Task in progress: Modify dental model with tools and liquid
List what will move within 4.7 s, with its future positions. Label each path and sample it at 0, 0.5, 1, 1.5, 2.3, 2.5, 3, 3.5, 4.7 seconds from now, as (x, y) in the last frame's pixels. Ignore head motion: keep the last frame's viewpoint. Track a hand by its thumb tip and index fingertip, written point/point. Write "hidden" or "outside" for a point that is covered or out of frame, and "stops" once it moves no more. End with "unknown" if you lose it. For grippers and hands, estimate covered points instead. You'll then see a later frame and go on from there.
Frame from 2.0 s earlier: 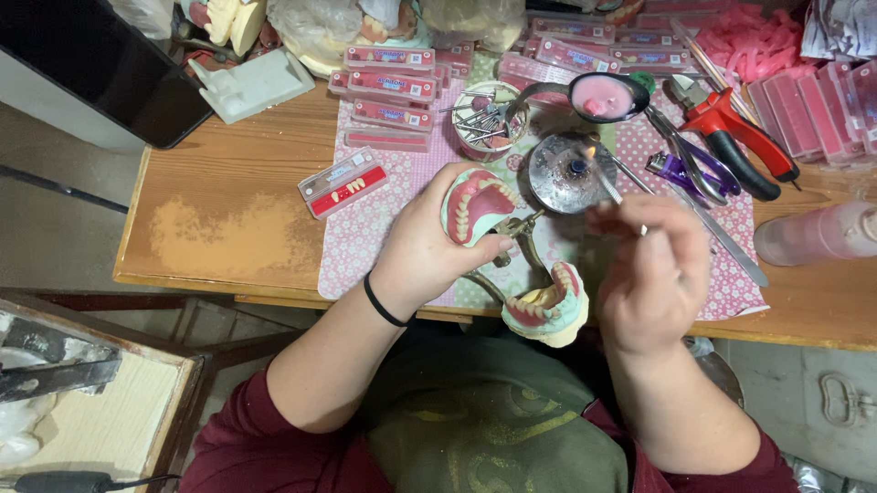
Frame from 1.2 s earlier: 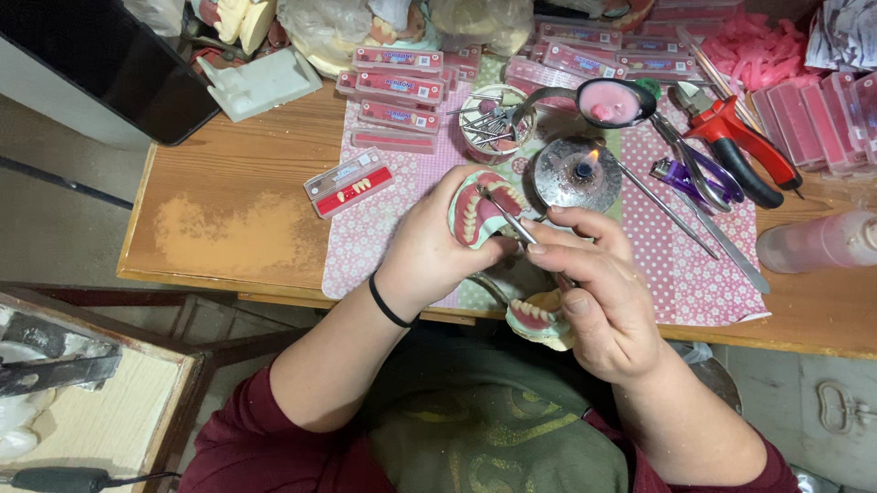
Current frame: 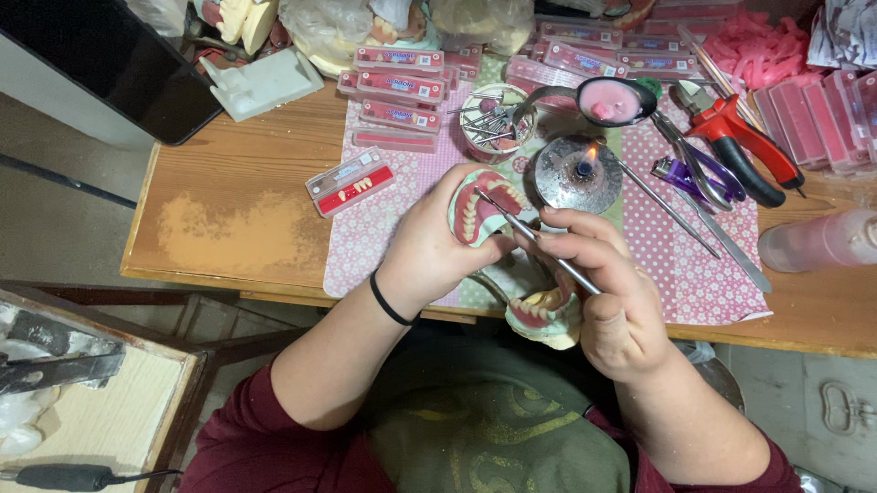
slim metal wax spatula: (539, 242) (539, 240) (533, 244) (559, 239) (717, 172) (719, 173) (571, 265) (555, 252) (546, 248)
right hand: (609, 312)/(547, 243) (576, 289)/(550, 240) (555, 296)/(538, 250) (581, 302)/(561, 241) (718, 172)/(710, 154) (721, 174)/(713, 155) (587, 292)/(563, 256) (581, 286)/(552, 239) (569, 284)/(547, 244)

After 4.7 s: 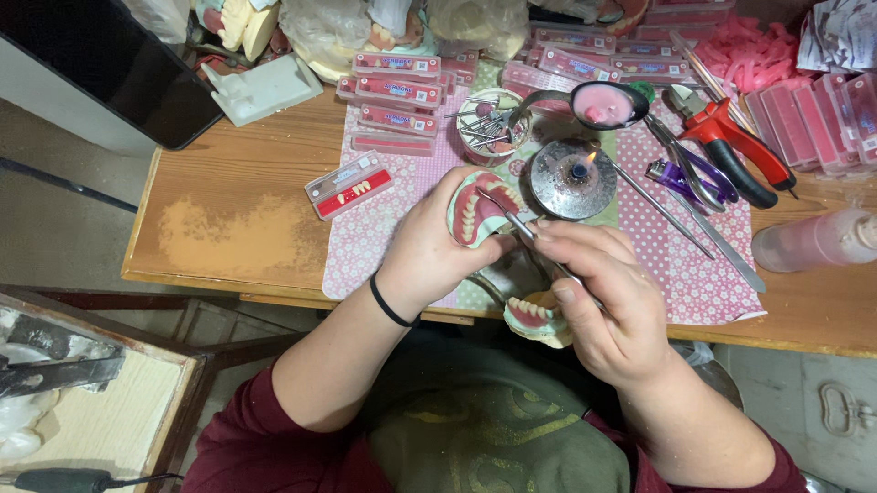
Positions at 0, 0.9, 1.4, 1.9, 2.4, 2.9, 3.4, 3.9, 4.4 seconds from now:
slim metal wax spatula: (541, 249) (661, 202) (707, 172) (742, 178) (652, 222) stops
torch bottle with pink liquid: (818, 241) (818, 241) (818, 241) (818, 241) (818, 241) (858, 238) (653, 267) (556, 261) (554, 262)
right hand: (564, 285)/(542, 246) (664, 218)/(656, 183) (700, 178)/(696, 159) (723, 237)/(736, 162) (668, 238)/(654, 225) (794, 248)/outside (597, 292)/(656, 221) (536, 295)/(572, 208) (534, 289)/(568, 207)

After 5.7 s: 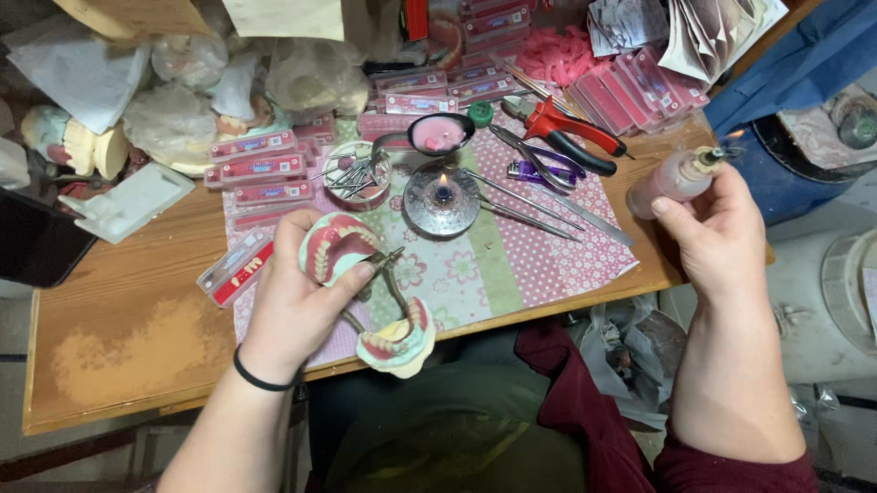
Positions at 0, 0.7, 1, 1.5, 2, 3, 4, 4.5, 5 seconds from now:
dental model on hinged articulator: (367, 292) (356, 290) (354, 290) (353, 290) (353, 288) (356, 289) (335, 317) stops
red and black cutting pliers: (562, 129) (544, 123) (542, 123) (535, 108) (519, 130) stops
flat metal wax knife: (593, 219) (593, 219) (593, 219) (593, 219) (584, 213) (565, 200) (460, 268) (426, 268) (419, 271)
left hand: (369, 271)/(326, 228) (374, 267)/(361, 216) (371, 267)/(358, 215) (371, 267)/(358, 216) (371, 266)/(358, 214) (375, 267)/(363, 211) (365, 311)/(401, 274) (371, 310)/(397, 290) (372, 316)/(392, 295)
right hand: (657, 203)/(683, 164) (580, 174)/(572, 158) (571, 164)/(569, 143) (571, 139)/(568, 117) (551, 153)/(548, 149) (588, 224)/(590, 213) (489, 272)/(450, 266) (406, 301)/(458, 260) (392, 302)/(454, 262)

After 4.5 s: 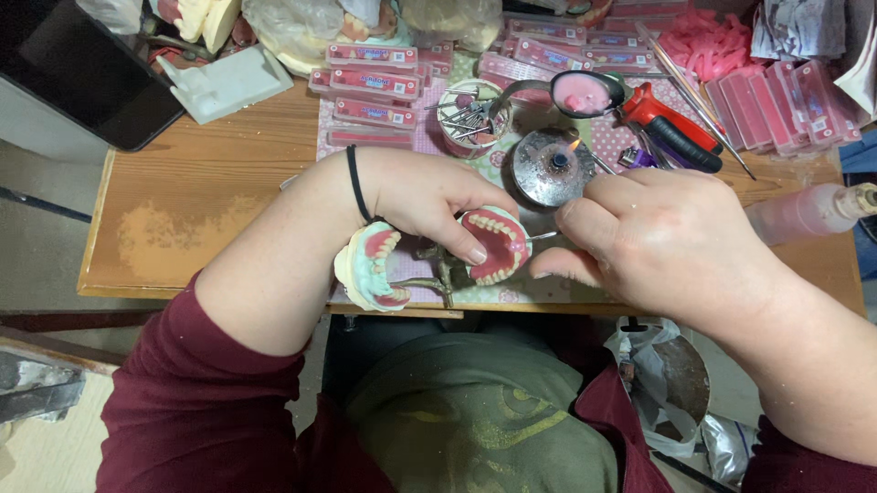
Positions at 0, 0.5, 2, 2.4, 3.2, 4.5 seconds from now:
dental model on hinged articulator: (433, 259) (431, 260) (430, 262) (430, 260) (432, 254) (454, 245)
flat metal wax knife: (552, 234) (542, 235) (541, 253) (592, 241) (708, 224) (717, 212)
left hand: (479, 262)/(505, 248) (478, 268)/(499, 252) (478, 269)/(499, 254) (478, 266)/(507, 249) (487, 257)/(508, 247) (509, 231)/(523, 217)
right hand: (529, 262)/(597, 235) (514, 259)/(595, 235) (532, 277)/(591, 267) (601, 254)/(620, 264) (720, 212)/(736, 257) (724, 231)/(737, 214)

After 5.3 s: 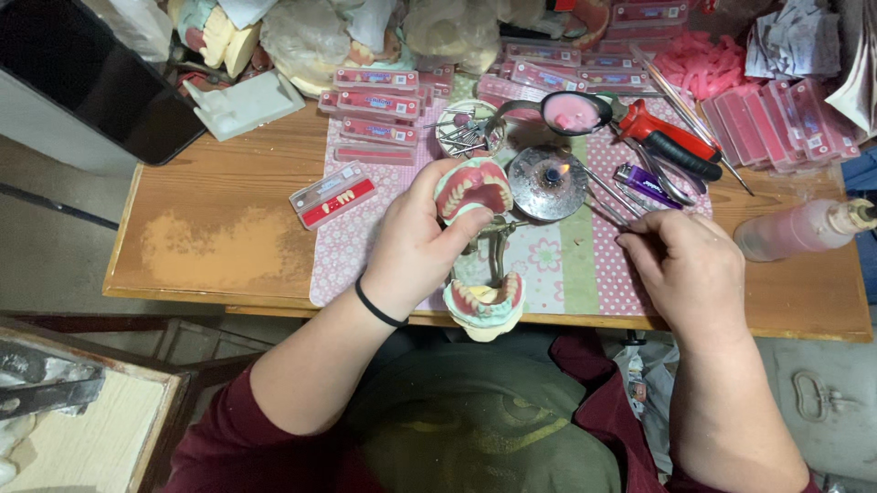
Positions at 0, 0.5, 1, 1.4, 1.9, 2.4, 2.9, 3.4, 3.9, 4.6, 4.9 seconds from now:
slim metal wax spatula: (621, 222) (622, 232) (666, 186) (668, 144) (663, 143) (645, 169) (644, 177) (649, 177) (675, 136) (669, 192) (632, 212)
left hand: (486, 214)/(465, 171) (486, 221)/(459, 181) (483, 227)/(478, 153) (478, 232)/(463, 177) (478, 232)/(460, 177) (476, 236)/(470, 174) (481, 235)/(470, 174) (483, 233)/(472, 169) (485, 235)/(473, 178) (478, 233)/(472, 174) (480, 232)/(475, 167)
right hand: (624, 239)/(641, 230) (613, 257)/(642, 202) (682, 181)/(641, 161) (673, 145)/(664, 137) (672, 144)/(661, 139) (676, 168)/(651, 167) (672, 180)/(648, 176) (677, 176)/(654, 173) (687, 136)/(673, 131) (653, 223)/(652, 199) (617, 227)/(618, 221)

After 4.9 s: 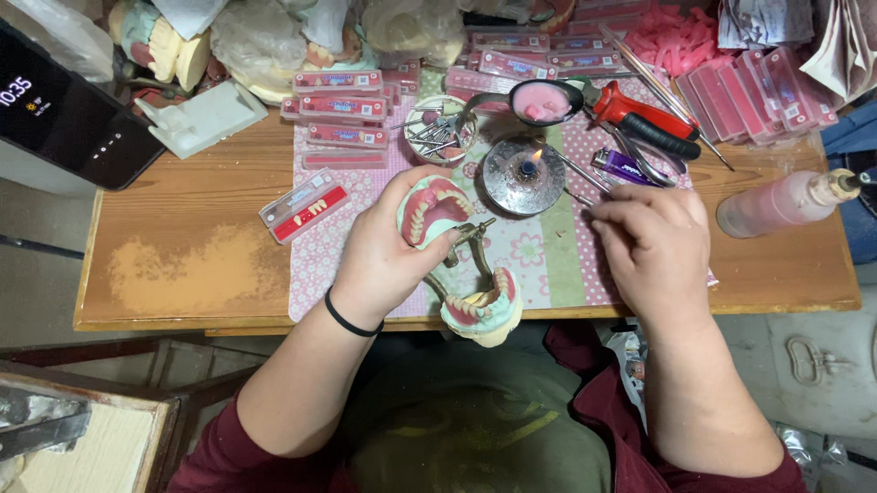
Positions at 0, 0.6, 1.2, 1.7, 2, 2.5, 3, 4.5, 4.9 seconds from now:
dental model on hinged articulator: (458, 260) (459, 261) (461, 267) (460, 278) (460, 281) (458, 278) stops
slim metal wax spatula: (599, 210) (577, 222) stops
left hand: (454, 236)/(442, 169) (453, 239)/(445, 171) (451, 245)/(454, 184) (448, 258)/(467, 192) (453, 255)/(470, 197) (450, 257)/(474, 196) (463, 253)/(475, 191) stops
right hand: (594, 217)/(595, 211) (583, 226)/(580, 217) (563, 234)/(575, 206) (470, 262)/(472, 265) (464, 259)/(467, 267) (463, 255)/(470, 232) (447, 247)/(448, 238) (451, 236)/(451, 237) (452, 235)/(450, 236)

